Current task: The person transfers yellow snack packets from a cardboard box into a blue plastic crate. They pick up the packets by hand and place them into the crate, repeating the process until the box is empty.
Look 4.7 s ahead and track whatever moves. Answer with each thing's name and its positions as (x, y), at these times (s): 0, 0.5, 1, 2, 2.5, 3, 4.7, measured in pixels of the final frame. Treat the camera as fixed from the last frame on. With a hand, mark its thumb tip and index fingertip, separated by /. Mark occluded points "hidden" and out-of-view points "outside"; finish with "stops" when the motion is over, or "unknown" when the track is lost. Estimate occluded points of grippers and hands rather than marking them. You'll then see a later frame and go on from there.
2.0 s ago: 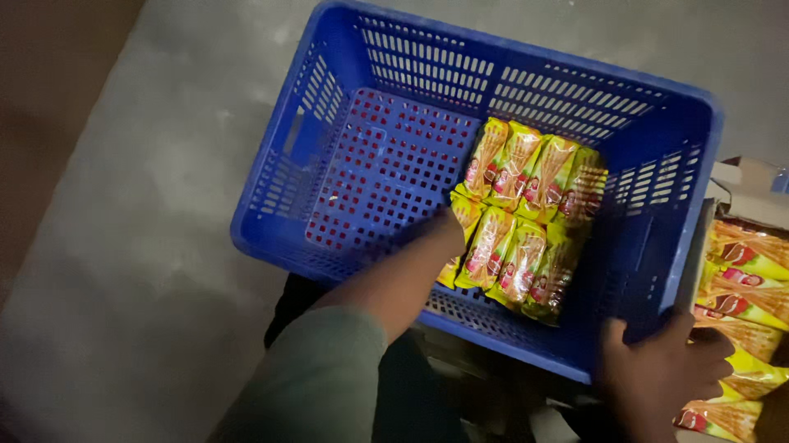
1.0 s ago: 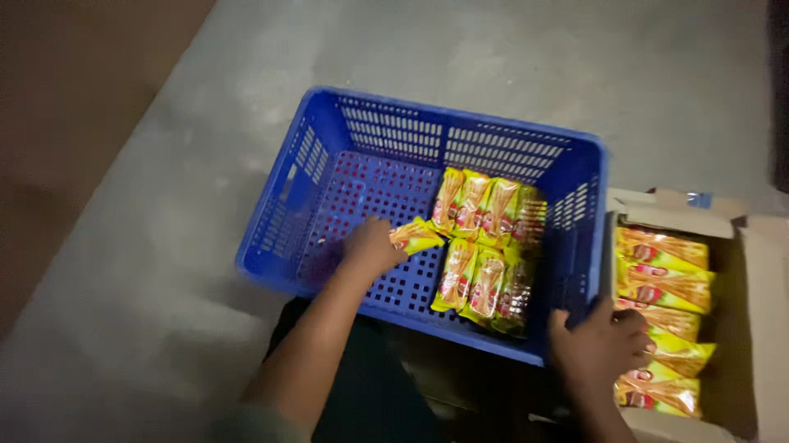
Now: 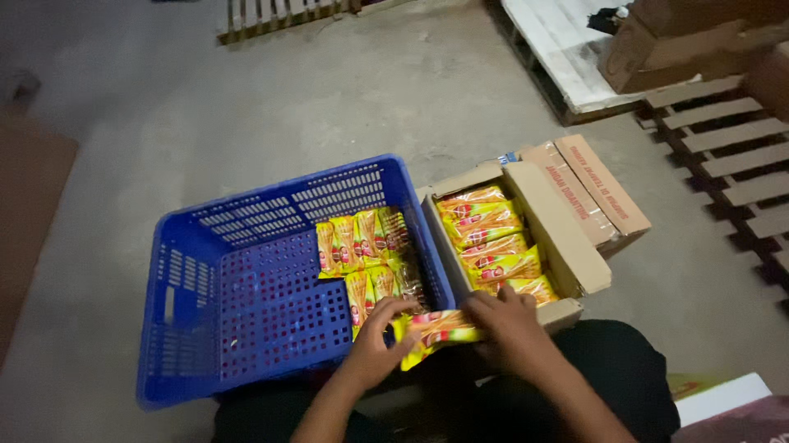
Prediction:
yellow snack packet: (440, 330) (524, 252) (497, 245) stops
left hand: (416, 337)/(419, 312) (465, 343)/(471, 302) (469, 342)/(477, 300) (468, 342)/(476, 299) (465, 341)/(469, 298) (394, 306)/(398, 300) (329, 263)/(329, 259)
right hand: (480, 352)/(472, 325) (559, 265)/(549, 248) (514, 278)/(505, 248) (460, 267)/(521, 238) (498, 265)/(526, 244) (461, 294)/(467, 278) (447, 293)/(469, 269)

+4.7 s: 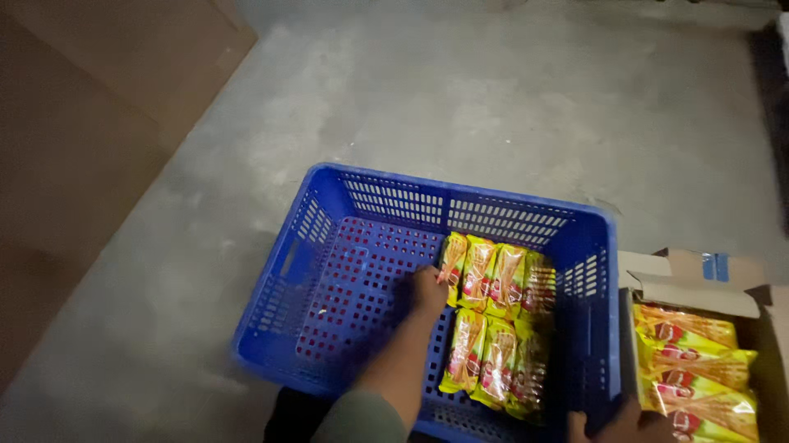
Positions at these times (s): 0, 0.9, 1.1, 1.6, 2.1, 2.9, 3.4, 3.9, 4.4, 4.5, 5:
yellow snack packet: (452, 267) (506, 405) outside outside outside outside (678, 439) (673, 431) outside outside outside
left hand: (444, 284)/(445, 281) (478, 401)/(477, 396) (507, 439)/outside outside outside outside outside outside outside outside (448, 363)/(447, 351)
right hand: (582, 419)/(627, 409) (567, 442)/(613, 399) outside outside outside outside outside (618, 436)/outside outside outside (569, 434)/(590, 414)

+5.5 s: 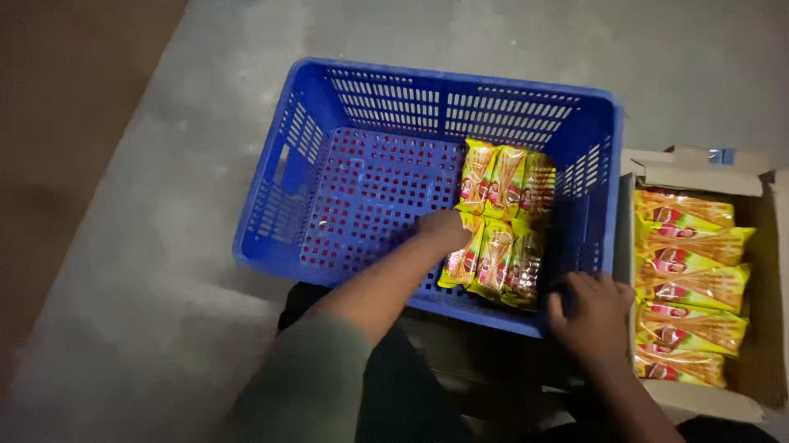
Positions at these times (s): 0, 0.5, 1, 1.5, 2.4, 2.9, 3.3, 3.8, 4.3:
yellow snack packet: (462, 251) (466, 250) (449, 245) (474, 267) (648, 382) (683, 357) (689, 355) stops
left hand: (474, 239)/(455, 235) (488, 264)/(448, 234) (446, 261)/(433, 246) (461, 290)/(449, 287) (612, 378)/(620, 368) (595, 393)/(627, 366) (596, 398)/(635, 367) stops
right hand: (554, 302)/(561, 298) (559, 308)/(568, 308) (560, 305)/(567, 301) (557, 301)/(553, 292) (707, 442)/(708, 419) (727, 409)/(724, 383) (700, 385)/(742, 367) (635, 354)/(738, 369) (647, 361)/(744, 371)

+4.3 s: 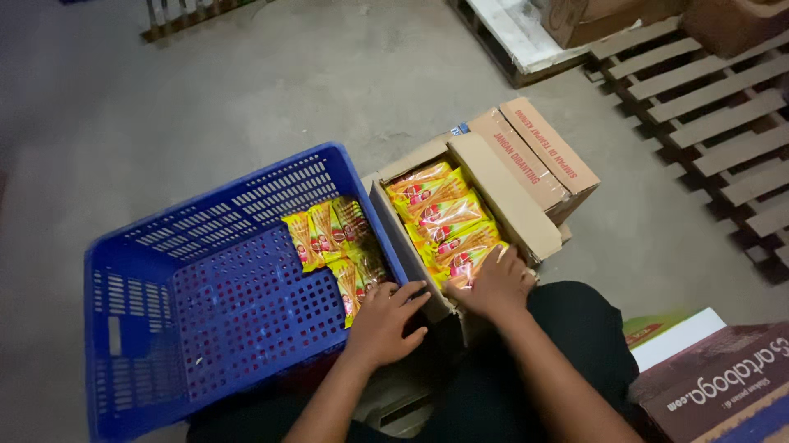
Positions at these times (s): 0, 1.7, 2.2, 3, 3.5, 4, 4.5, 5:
yellow snack packet: (302, 241) (295, 236) (302, 239) (283, 239) (331, 298) (408, 331) (455, 225) (417, 180)
left hand: (423, 338)/(428, 303) (310, 243)/(293, 240) (322, 252)/(295, 255) (286, 251)/(279, 256) (318, 319)/(318, 310) (398, 334)/(398, 321) (415, 309)/(411, 276) (417, 303)/(415, 271)

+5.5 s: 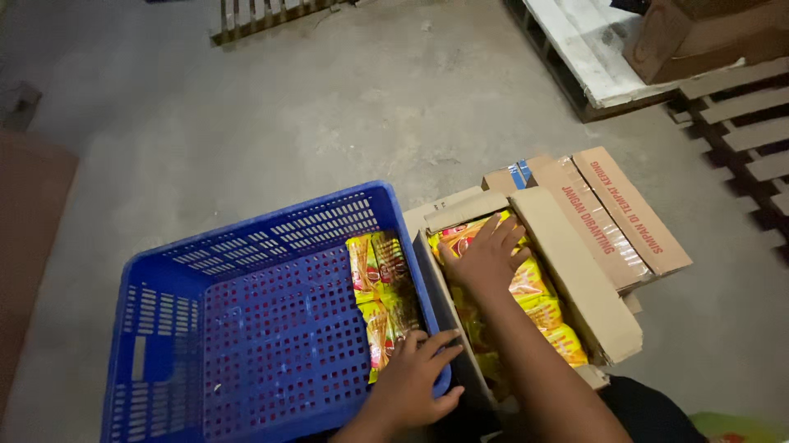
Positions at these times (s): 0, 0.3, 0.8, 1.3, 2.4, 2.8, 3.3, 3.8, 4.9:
yellow snack packet: (378, 338) (378, 338) (378, 338) (378, 338) (378, 338) (379, 343) (380, 346) (366, 338) (391, 413)
left hand: (462, 396)/(462, 353) (461, 397)/(462, 352) (461, 399)/(462, 355) (460, 399)/(461, 355) (350, 343)/(352, 343) (380, 347)/(371, 346) (395, 354)/(358, 325) (364, 383)/(348, 358) outside/(375, 424)
right hand: (443, 247)/(501, 222) (440, 245)/(498, 217) (439, 247)/(503, 217) (443, 258)/(501, 226) (428, 347)/(446, 329) (425, 349)/(443, 329) (424, 350)/(448, 329) (420, 345)/(448, 325) outside/(400, 391)

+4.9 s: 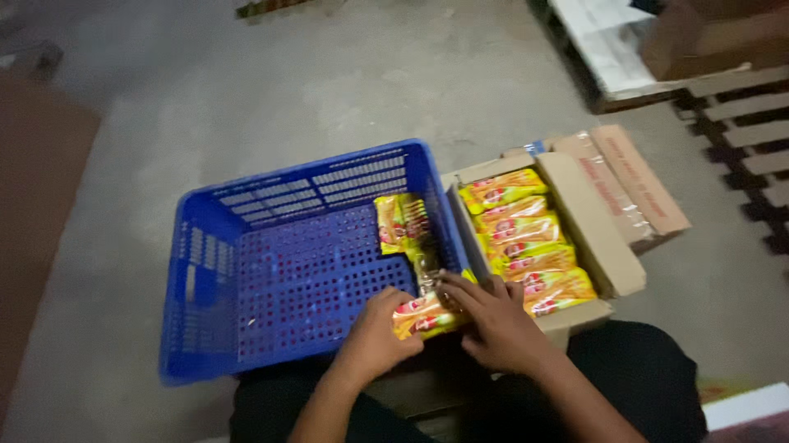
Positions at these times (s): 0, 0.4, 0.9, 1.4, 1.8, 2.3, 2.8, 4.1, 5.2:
yellow snack packet: (430, 311) (516, 317) (548, 223) (516, 219) stops
yellow snack packet: (391, 224) (391, 224) (391, 224) (391, 224) (391, 224) (391, 224) (391, 224) (391, 224) (380, 238)
left hand: (419, 342)/(417, 319) (489, 322)/(484, 296) (495, 336)/(496, 299) (499, 333)/(499, 299) (499, 333)/(497, 299) (499, 334)/(494, 299) (496, 335)/(493, 299) (386, 262)/(383, 265) (385, 253)/(363, 242)
right hand: (472, 343)/(440, 293) (551, 347)/(544, 312) (586, 242)/(567, 225) (536, 233)/(532, 197) (483, 223)/(540, 205) (478, 230)/(537, 201) (509, 221)/(537, 201) (478, 263)/(485, 262) (485, 273)/(483, 267)

